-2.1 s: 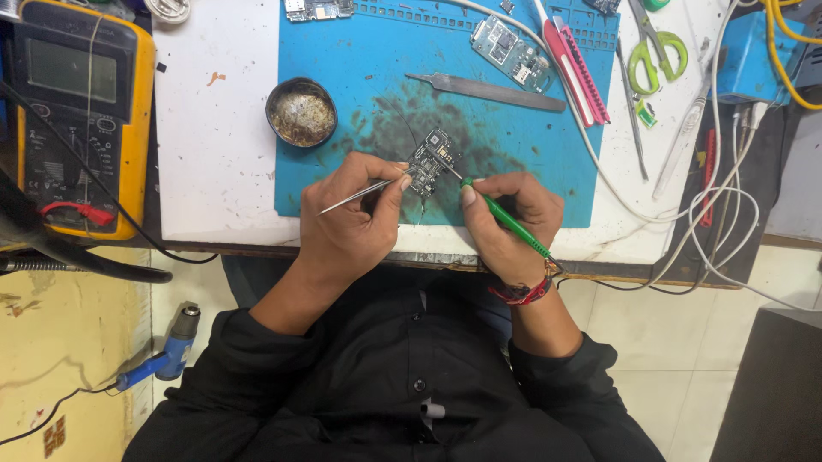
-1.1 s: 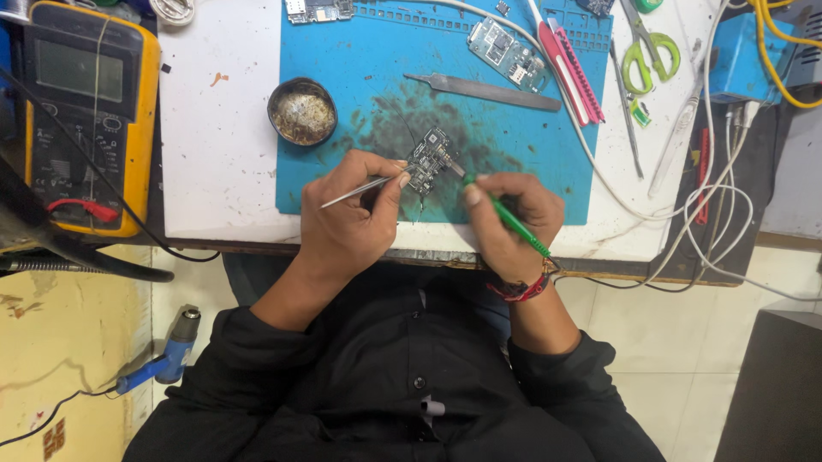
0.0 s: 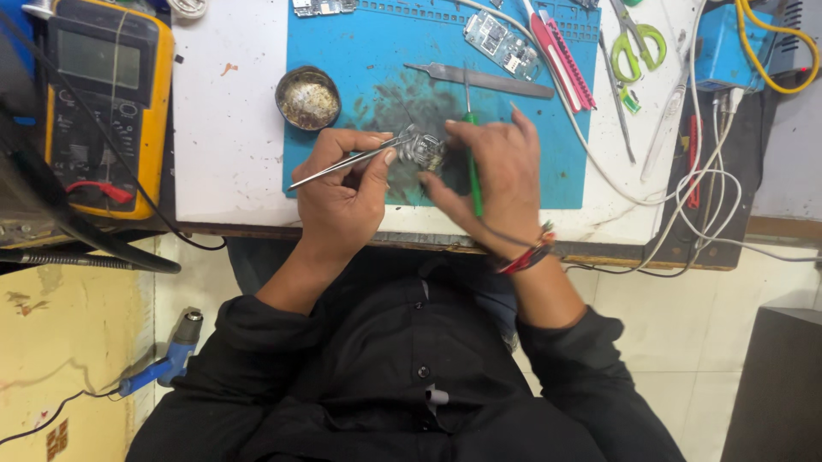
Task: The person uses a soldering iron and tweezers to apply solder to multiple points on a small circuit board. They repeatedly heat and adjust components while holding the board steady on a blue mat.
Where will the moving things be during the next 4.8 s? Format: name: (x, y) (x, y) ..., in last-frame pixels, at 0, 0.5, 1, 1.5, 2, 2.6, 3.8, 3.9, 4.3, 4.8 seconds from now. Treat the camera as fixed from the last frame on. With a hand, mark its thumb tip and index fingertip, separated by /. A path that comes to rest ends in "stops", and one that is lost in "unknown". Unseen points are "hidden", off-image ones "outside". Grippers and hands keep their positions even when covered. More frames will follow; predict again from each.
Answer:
green soldering iron: (473, 160) (445, 154) (463, 168) (482, 223) (478, 222) stops
metal tweezers: (347, 162) (332, 165) (336, 166) (357, 168) (362, 170) stops
small dark circuit board: (420, 149) (408, 156) (404, 139) (410, 133) stops
left hand: (390, 150)/(375, 148) (379, 151)/(364, 147) (383, 152)/(372, 149) (397, 156)/(385, 157) stops
right hand: (429, 177)/(449, 126) (418, 193)/(424, 126) (425, 175)/(452, 116) (463, 202)/(473, 197) (457, 199)/(469, 199) (457, 198)/(470, 197) (455, 200)/(469, 200) (456, 198)/(469, 199) (456, 201)/(469, 201) (453, 205)/(469, 205)

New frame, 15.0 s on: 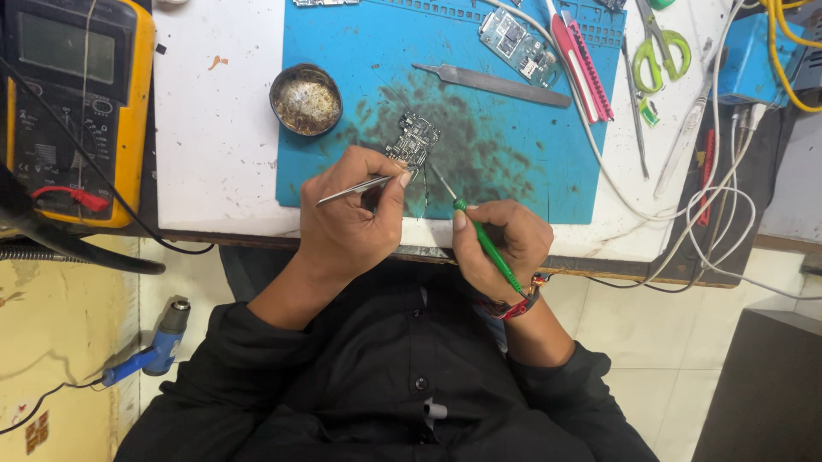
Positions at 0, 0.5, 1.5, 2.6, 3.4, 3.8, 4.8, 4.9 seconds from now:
green soldering iron: (482, 236) (483, 237) (480, 242) (482, 240) (483, 239) (484, 231) (470, 174) (479, 203)
metal tweezers: (363, 186) (364, 187) (363, 188) (363, 189) (365, 188) (357, 189) (331, 184) (339, 192)
left hand: (405, 174)/(390, 170) (405, 174)/(390, 170) (405, 174)/(391, 170) (405, 173)/(393, 171) (406, 174)/(392, 171) (404, 172)/(390, 167) (385, 172)/(379, 158) (389, 175)/(384, 161)
right hand: (462, 210)/(477, 213) (463, 210)/(478, 213) (458, 218)/(473, 221) (462, 216)/(474, 217) (462, 216)/(475, 218) (469, 212)/(482, 206) (430, 172)/(456, 129) (454, 189)/(472, 138)

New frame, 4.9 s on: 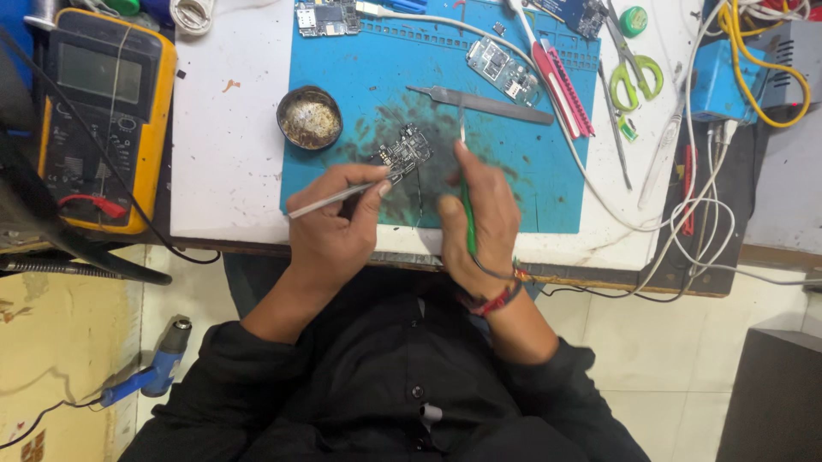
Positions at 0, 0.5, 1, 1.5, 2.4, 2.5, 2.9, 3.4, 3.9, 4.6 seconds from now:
green soldering iron: (467, 205) (463, 244) (458, 240) (458, 240) (455, 243) (458, 241) (454, 242) (454, 242) (459, 237) (459, 236)
metal tweezers: (339, 196) (358, 202) (357, 202) (353, 194) stops
right hand: (444, 194)/(459, 147) (447, 228)/(459, 218) (442, 223)/(451, 220) (443, 223)/(455, 219) (439, 226)/(449, 223) (441, 221)/(453, 217) (437, 224)/(448, 220) (436, 225)/(448, 219) (440, 218)/(452, 215) (442, 219)/(454, 215)

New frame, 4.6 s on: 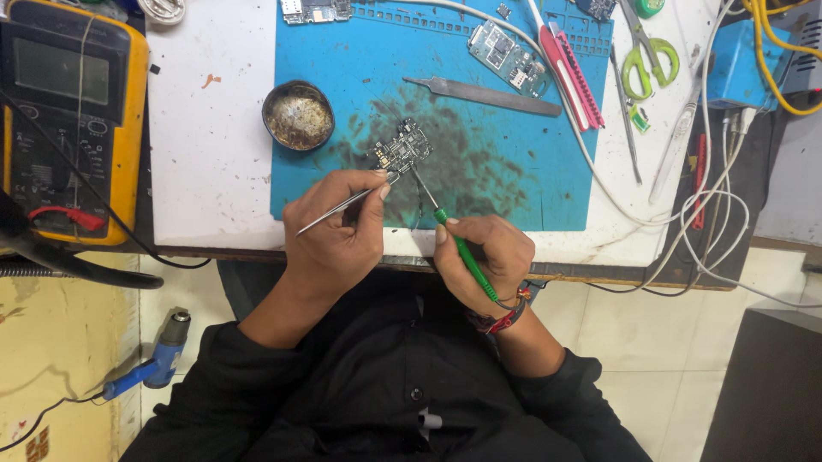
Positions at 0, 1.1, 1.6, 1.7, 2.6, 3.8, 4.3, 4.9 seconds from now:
green soldering iron: (461, 246) (463, 246) (479, 238) (499, 230) (494, 266) (464, 245) stops
right hand: (443, 226)/(455, 224) (443, 225)/(455, 222) (463, 219)/(475, 212) (482, 205)/(488, 203) (475, 253)/(480, 230) (443, 224)/(457, 224) stops

